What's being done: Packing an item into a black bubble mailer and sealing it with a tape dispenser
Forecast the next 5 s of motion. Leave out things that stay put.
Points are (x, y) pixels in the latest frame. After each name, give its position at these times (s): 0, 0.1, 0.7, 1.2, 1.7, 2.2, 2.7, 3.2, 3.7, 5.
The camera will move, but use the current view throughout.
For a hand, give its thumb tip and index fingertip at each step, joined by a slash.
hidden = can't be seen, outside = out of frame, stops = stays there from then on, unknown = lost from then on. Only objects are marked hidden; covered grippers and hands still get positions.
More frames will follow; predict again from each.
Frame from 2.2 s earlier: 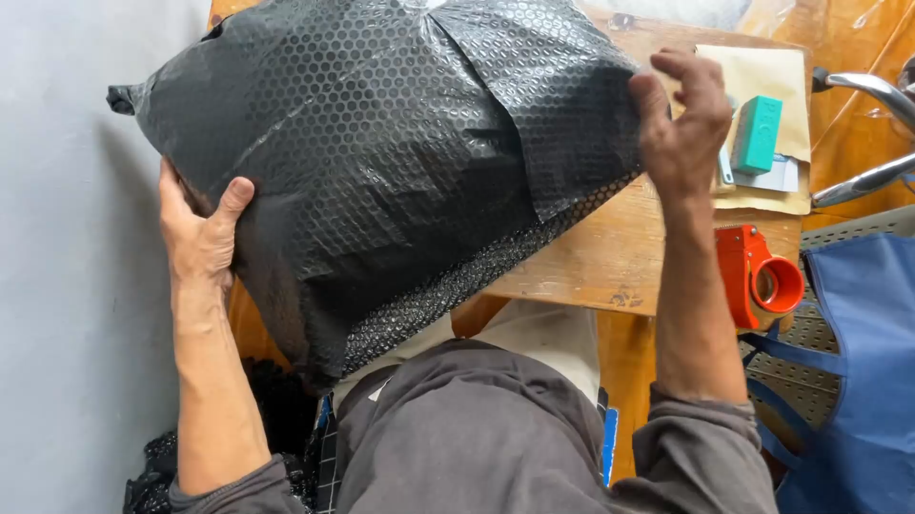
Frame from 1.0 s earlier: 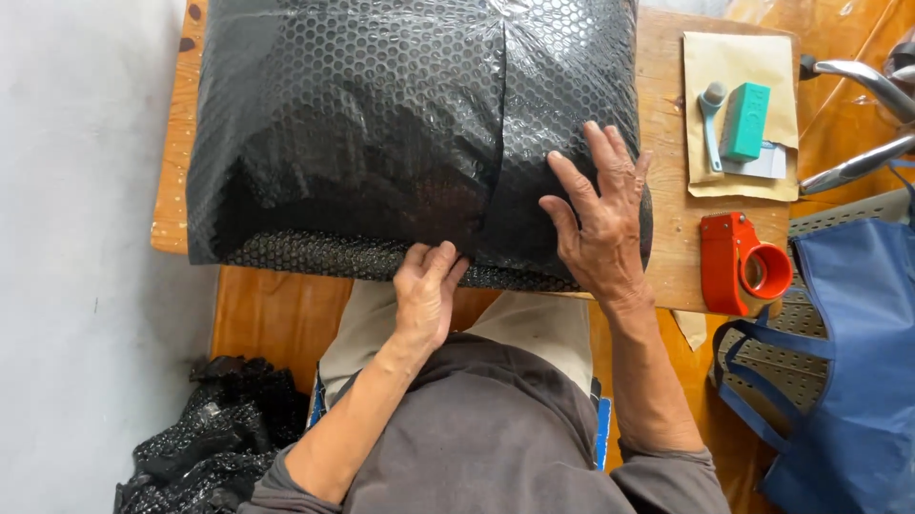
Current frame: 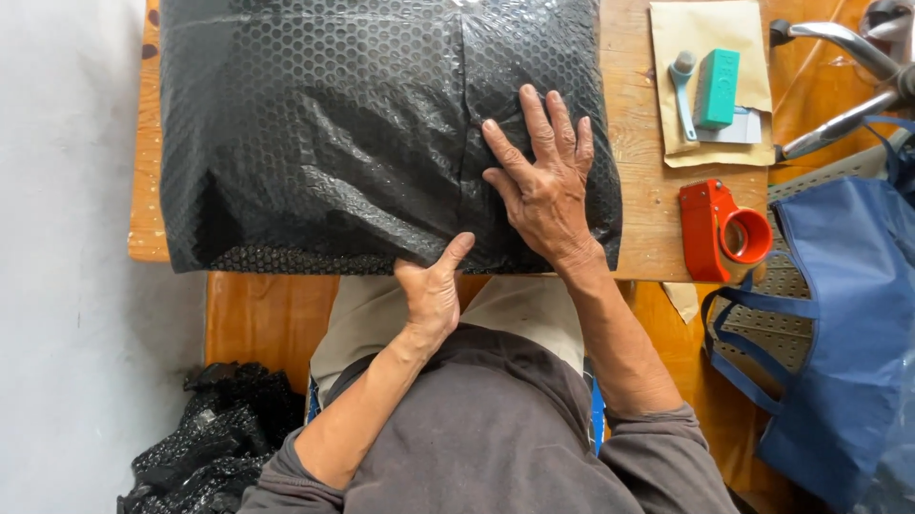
left hand: (472, 234)/(440, 214) (466, 232)/(448, 231) (455, 236)/(434, 228) (462, 234)/(445, 229) (448, 259)/(445, 251) (452, 258)/(459, 264) (450, 255)/(458, 283) (461, 258)/(459, 278) (462, 278)/(461, 286) (476, 239)/(443, 208)
right hand: (486, 165)/(484, 123) (488, 180)/(489, 134) (637, 184)/(669, 165) (646, 231)/(705, 210) (492, 263)/(477, 254) (478, 269)/(475, 259) (495, 269)/(492, 267) (480, 276)/(478, 275) (476, 271)/(475, 273) (445, 166)/(470, 67)

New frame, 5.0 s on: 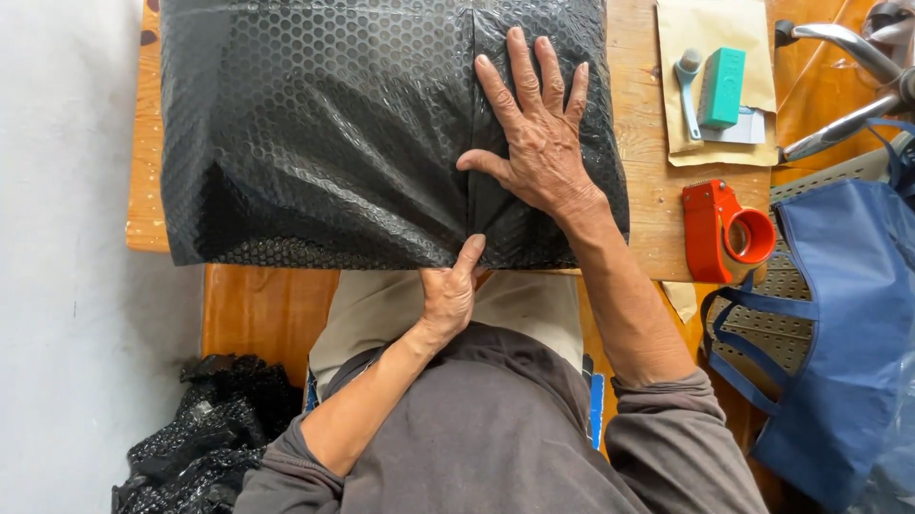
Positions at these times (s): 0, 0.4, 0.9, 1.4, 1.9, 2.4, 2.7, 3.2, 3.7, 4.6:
black bubble mailer package: (389, 117) (389, 116) (386, 116) (379, 129) (400, 138) stops
red tape dispenser: (725, 230) (725, 230) (725, 230) (725, 223) (655, 333) (524, 329) (505, 336) (502, 337) stops
left hand: (480, 237)/(448, 204) (479, 244)/(478, 247) (469, 241)/(453, 223) (471, 239)/(473, 236) (508, 270)/(540, 266) (494, 282)/(486, 252) (480, 274)/(470, 252) (469, 277)/(458, 253) (465, 271)/(453, 246) (454, 267)/(441, 240)
right hand: (451, 163)/(479, 62) (445, 163)/(476, 65) (523, 143)/(596, 80) (685, 230)/(724, 235) (669, 348)/(666, 316) (522, 348)/(528, 335) (498, 365)/(515, 349) (489, 380)/(509, 349) stops

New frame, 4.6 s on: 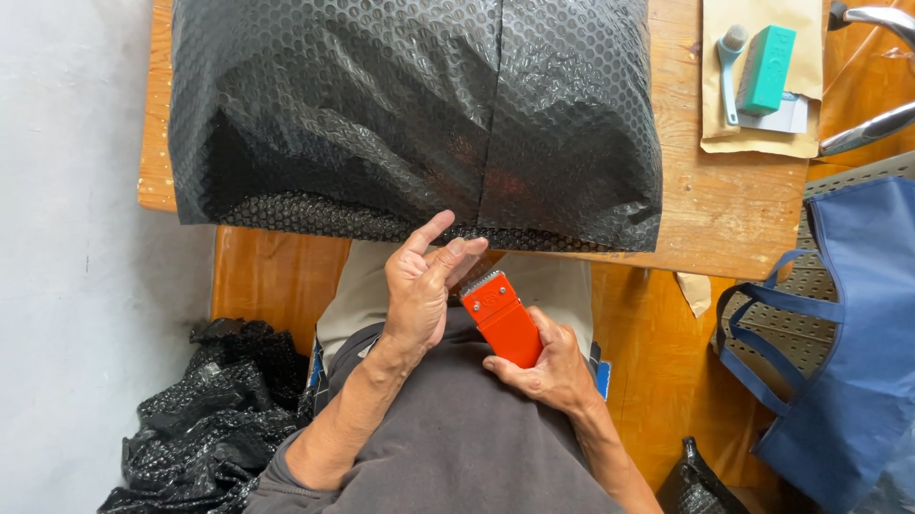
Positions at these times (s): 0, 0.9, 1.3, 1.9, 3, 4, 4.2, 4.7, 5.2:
red tape dispenser: (502, 318) (503, 313) (497, 308) (526, 295) (738, 217) stops
piece of clear tape: hidden hidden hidden hidden (530, 272) (581, 256) (569, 262) (556, 236) (505, 206)
left hand: (463, 241)/(451, 213) (458, 239)/(444, 204) (472, 251)/(453, 208) (546, 370)/(574, 352) (416, 308)/(493, 223) (456, 231)/(453, 231) (455, 214)/(447, 202) (476, 222)/(470, 208) (478, 226)/(496, 234)
right hand: (491, 360)/(510, 333) (488, 352)/(509, 330) (487, 346)/(510, 329) (545, 357)/(530, 327) (555, 279)/(542, 249) (603, 270)/(610, 256) (591, 270)/(598, 257) (578, 245)/(583, 228) (488, 254)/(528, 223)

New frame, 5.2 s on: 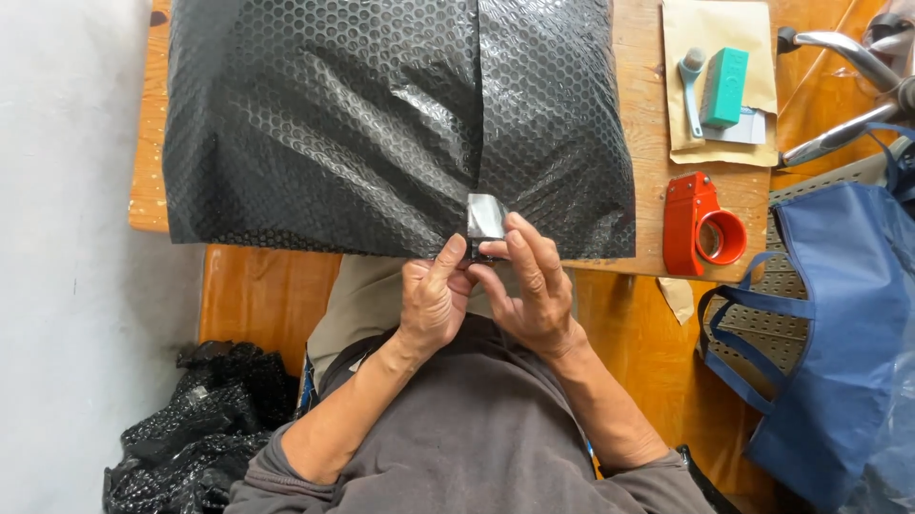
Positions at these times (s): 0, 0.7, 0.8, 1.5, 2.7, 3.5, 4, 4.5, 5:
piece of clear tape: (486, 217) (489, 232) (489, 233) (490, 237) (492, 272) (483, 224) (472, 220) (471, 224) (471, 227)
left hand: (462, 238)/(479, 245) (473, 249)/(476, 239) (474, 253)/(473, 241) (476, 260)/(469, 250) (463, 256)/(470, 249) (479, 259)/(470, 264) (480, 260)/(473, 270) (478, 265)/(471, 263) (484, 265)/(474, 254)
right hand: (472, 264)/(508, 232) (485, 259)/(516, 231) (487, 261)/(520, 230) (487, 261)/(524, 231) (491, 300)/(535, 271) (493, 217)/(500, 206) (477, 215)/(488, 202) (479, 219)/(490, 214) (480, 229)/(493, 217)

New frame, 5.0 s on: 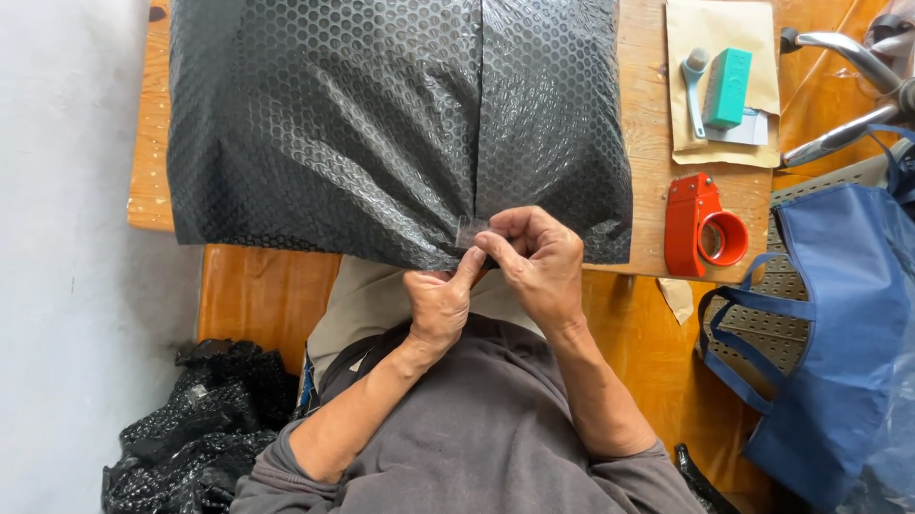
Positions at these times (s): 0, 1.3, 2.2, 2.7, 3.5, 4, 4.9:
left hand: (485, 267)/(475, 256) (472, 265)/(468, 281) (451, 256)/(453, 243) (470, 251)/(449, 237) (477, 206)/(432, 175) (478, 206)/(433, 178) (470, 228)/(435, 202)
right hand: (482, 233)/(495, 222) (459, 287)/(486, 192) (497, 295)/(527, 288) (475, 224)/(473, 223) (483, 221)/(483, 224) (484, 209)/(486, 207) (478, 250)/(482, 243)

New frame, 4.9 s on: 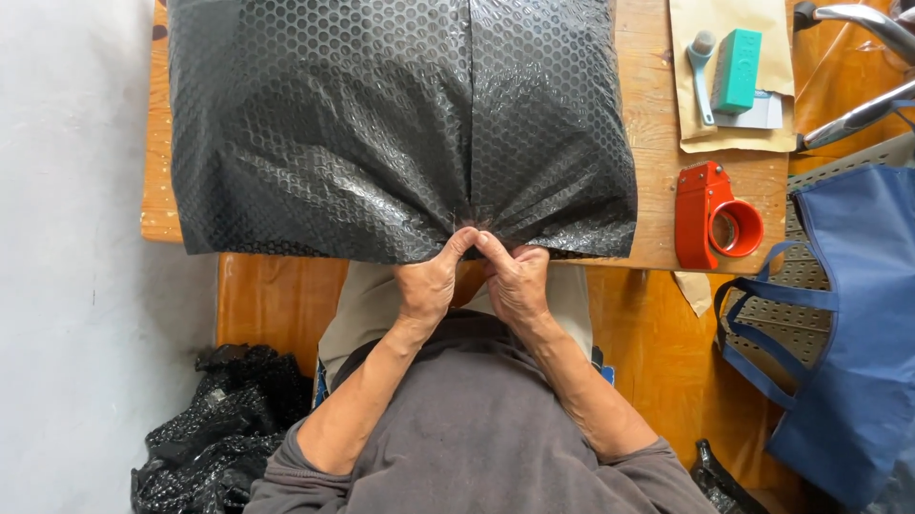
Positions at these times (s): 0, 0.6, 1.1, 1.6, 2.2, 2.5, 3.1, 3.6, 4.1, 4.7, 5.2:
black bubble mailer package: (399, 107) (394, 107) (400, 104) (410, 108) (400, 102) (398, 96) (423, 99) (433, 107) stops
piece of clear tape: (472, 220) (461, 190) hidden hidden hidden hidden hidden hidden hidden hidden hidden
left hand: (472, 226)/(435, 200) (465, 208)/(436, 188) (447, 201)/(438, 201) (293, 188)/(273, 197) (214, 218)/(151, 258) (243, 175)/(181, 114) (310, 188)/(197, 105) (353, 194)/(349, 187) (391, 196)/(391, 183) (308, 175)/(315, 201) (300, 179)/(317, 187)
right hand: (483, 247)/(487, 240) (512, 223)/(510, 236) (436, 186)/(430, 183) (451, 191)/(444, 178) (583, 145)/(634, 97) (578, 145)/(626, 85) (560, 177)/(597, 145) (454, 207)/(453, 183) (451, 208)/(453, 183) (591, 189)/(565, 189) (554, 207)/(533, 211)

